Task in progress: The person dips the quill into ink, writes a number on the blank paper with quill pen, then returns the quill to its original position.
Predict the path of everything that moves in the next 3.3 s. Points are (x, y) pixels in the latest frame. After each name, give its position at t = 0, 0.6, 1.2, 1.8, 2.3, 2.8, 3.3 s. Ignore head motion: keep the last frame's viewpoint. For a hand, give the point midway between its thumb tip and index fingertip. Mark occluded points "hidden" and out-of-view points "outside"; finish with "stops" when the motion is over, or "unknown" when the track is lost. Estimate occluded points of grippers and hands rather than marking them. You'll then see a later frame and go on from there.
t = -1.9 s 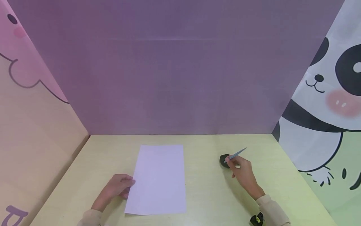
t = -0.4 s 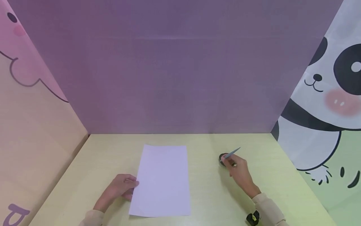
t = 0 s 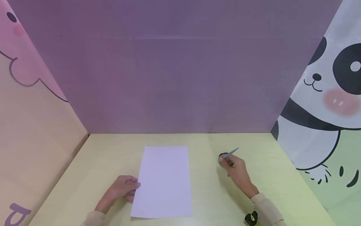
white sheet of paper: (165, 181) (167, 182) (170, 181) (171, 180) (172, 180) (174, 178) hidden
left hand: (136, 182) (138, 182) (141, 181) (143, 179) (144, 178) (146, 176) unknown

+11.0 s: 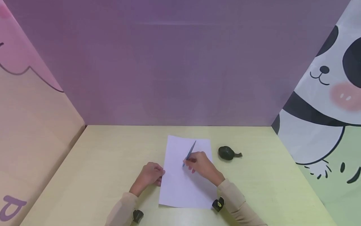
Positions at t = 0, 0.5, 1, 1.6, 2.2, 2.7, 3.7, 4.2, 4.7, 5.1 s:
blue feather quill pen: (190, 153) (192, 154) (193, 155) (195, 156) (197, 156) (199, 155) (201, 151) stops
right hand: (180, 162) (182, 165) (184, 166) (186, 167) (188, 166) (190, 165) (191, 161) (191, 159) stops

